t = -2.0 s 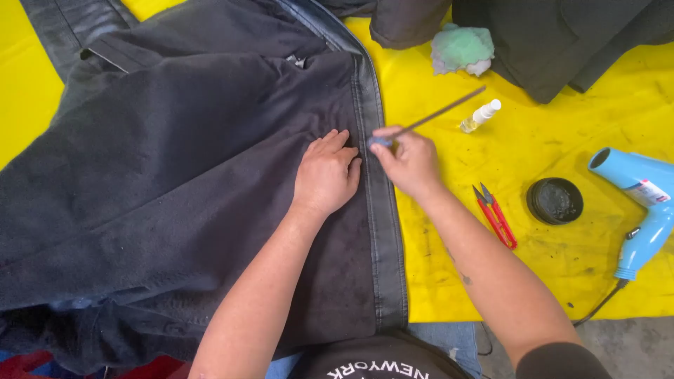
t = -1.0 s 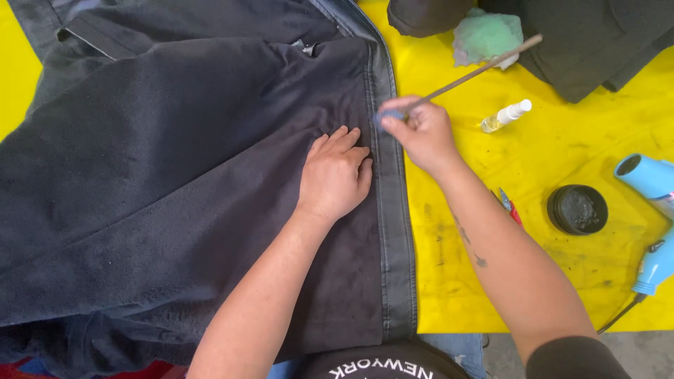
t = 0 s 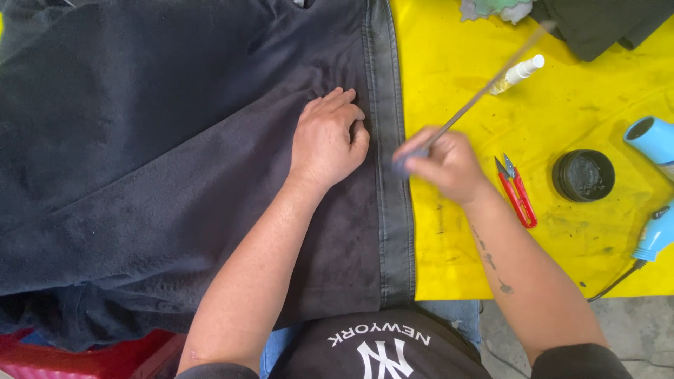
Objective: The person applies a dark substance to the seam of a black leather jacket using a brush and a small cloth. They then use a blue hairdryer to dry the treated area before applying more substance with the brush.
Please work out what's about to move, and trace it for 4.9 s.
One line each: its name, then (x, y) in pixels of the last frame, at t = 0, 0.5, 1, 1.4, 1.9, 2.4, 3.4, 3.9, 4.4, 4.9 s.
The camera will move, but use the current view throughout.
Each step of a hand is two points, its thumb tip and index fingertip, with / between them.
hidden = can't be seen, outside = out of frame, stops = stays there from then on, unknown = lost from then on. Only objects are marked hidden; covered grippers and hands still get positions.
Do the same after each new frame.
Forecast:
black leather jacket: (192, 114) (192, 114) (192, 114) (192, 114) (192, 114) (192, 114) (183, 170) (199, 189) (216, 192) (205, 184)
thin brush with small blue cloth: (471, 102) (451, 144) (470, 188) (466, 208) (494, 163) (495, 166) (509, 124) (454, 135) (462, 176) (461, 178)
left hand: (358, 125)/(363, 117) (361, 129)/(363, 118) (368, 129)/(365, 117) (370, 130)/(365, 119) (375, 141)/(369, 130) (365, 211)/(366, 195) (398, 325)/(384, 322) outside/(389, 374) (406, 151)/(407, 145) (362, 132)/(363, 122)
right hand: (401, 160)/(398, 147) (394, 210)/(388, 199) (400, 226)/(394, 217) (394, 225)/(389, 215) (431, 207)/(425, 195) (427, 208)/(421, 195) (391, 168)/(392, 156) (380, 188)/(377, 176) (385, 209)/(388, 194) (384, 208)/(385, 193)

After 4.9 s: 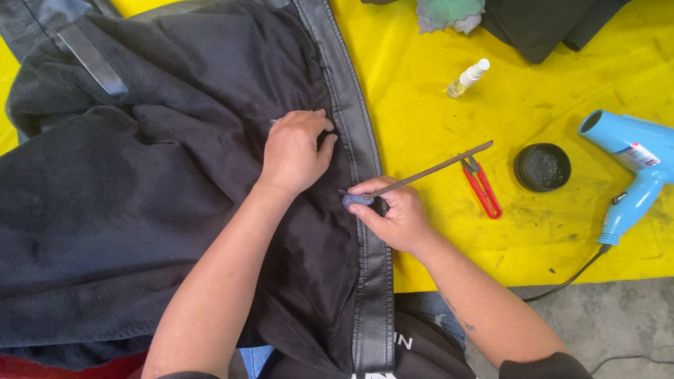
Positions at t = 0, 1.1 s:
black leather jacket: (184, 192) (182, 205)
left hand: (330, 139)/(331, 129) (335, 137)/(350, 140)

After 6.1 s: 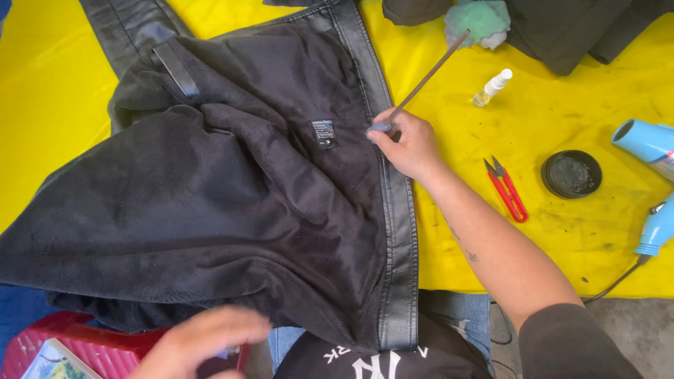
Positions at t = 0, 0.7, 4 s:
thin brush with small blue cloth: (419, 86) (444, 82) (467, 90)
right hand: (371, 131)/(377, 122) (380, 109)/(384, 97) (399, 131)/(400, 121)

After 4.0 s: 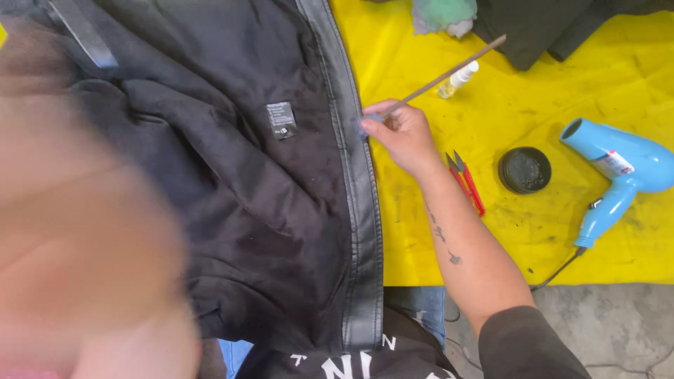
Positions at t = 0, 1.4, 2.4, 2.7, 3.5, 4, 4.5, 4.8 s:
black leather jacket: (184, 174) (173, 176) (170, 183) stops
thin brush with small blue cloth: (432, 84) (424, 80) (408, 92) (431, 93) (398, 93) (398, 92) (403, 89) (446, 88)
left hand: (186, 85)/(150, 124) (367, 210)/(355, 179) (358, 246)/(345, 226) (372, 217)/(365, 184) stops
right hand: (361, 125)/(362, 114) (362, 127)/(366, 113) (362, 150)/(362, 135) (367, 121)/(368, 108) (365, 150)/(363, 135) (361, 152)/(357, 138) (362, 147)/(360, 133) (374, 117)/(378, 103)

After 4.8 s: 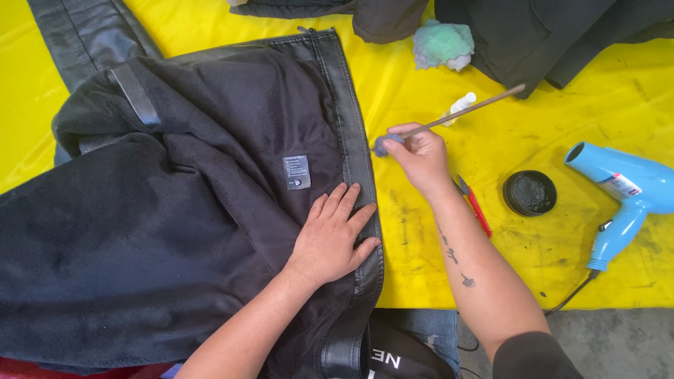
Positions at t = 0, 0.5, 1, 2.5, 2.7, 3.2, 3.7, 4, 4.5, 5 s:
thin brush with small blue cloth: (448, 118) (449, 126) (434, 122) (419, 107) (400, 112) (392, 111) (407, 116) (407, 100) (389, 95) (400, 106)
left hand: (379, 241)/(372, 208) (379, 241)/(372, 208) (378, 241)/(372, 208) (363, 208)/(351, 171) (360, 206)/(349, 172) stops
right hand: (381, 145)/(385, 132) (381, 146)/(384, 134) (374, 150)/(376, 138) (362, 131)/(362, 121) (354, 156)/(349, 145) (347, 153)/(343, 141) (366, 158)/(362, 142) (361, 129)/(360, 117) (349, 128)/(348, 115) (358, 133)/(362, 121)

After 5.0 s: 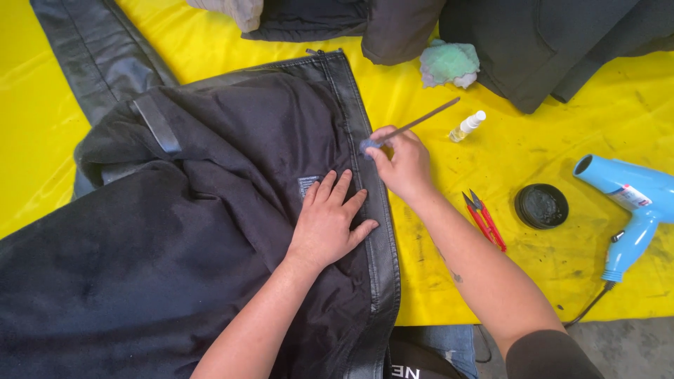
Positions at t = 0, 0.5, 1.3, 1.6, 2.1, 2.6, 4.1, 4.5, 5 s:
thin brush with small blue cloth: (411, 124) (413, 135) (425, 159) (423, 167) (432, 167) (437, 138) (460, 136) (437, 146) (416, 168)
left hand: (372, 224)/(363, 194) (371, 223)/(363, 195) (355, 211)/(353, 198) (354, 211)/(354, 198) (366, 218)/(358, 197) (372, 223)/(371, 190) (375, 211)/(368, 197) (373, 209)/(364, 186) (354, 195)/(348, 169)
right hand: (370, 151)/(373, 140) (373, 154)/(375, 146) (375, 196)/(372, 188) (380, 214)/(375, 208) (392, 215)/(387, 204) (386, 160)/(386, 151) (395, 149)/(403, 142) (379, 158)/(381, 148) (375, 199)/(375, 192)

